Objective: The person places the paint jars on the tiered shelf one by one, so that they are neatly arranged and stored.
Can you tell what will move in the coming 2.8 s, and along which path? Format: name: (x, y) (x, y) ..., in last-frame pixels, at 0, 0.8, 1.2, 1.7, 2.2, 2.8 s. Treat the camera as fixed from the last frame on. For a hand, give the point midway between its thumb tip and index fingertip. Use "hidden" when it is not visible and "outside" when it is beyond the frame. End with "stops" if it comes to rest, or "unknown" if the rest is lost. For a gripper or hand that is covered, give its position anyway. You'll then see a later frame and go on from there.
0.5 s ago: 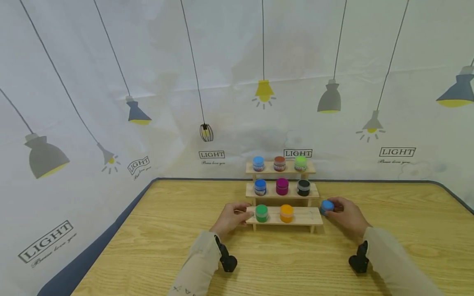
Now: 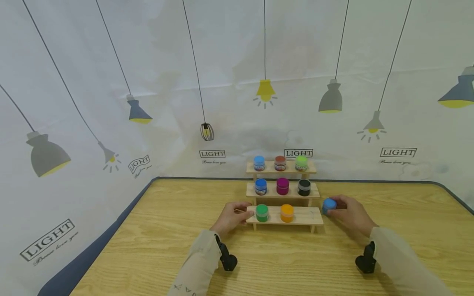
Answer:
light blue paint jar: (329, 206) (325, 207) (319, 208) (310, 211) stops
right hand: (324, 201) (320, 203) (315, 203) (306, 206) (303, 207) (304, 209)

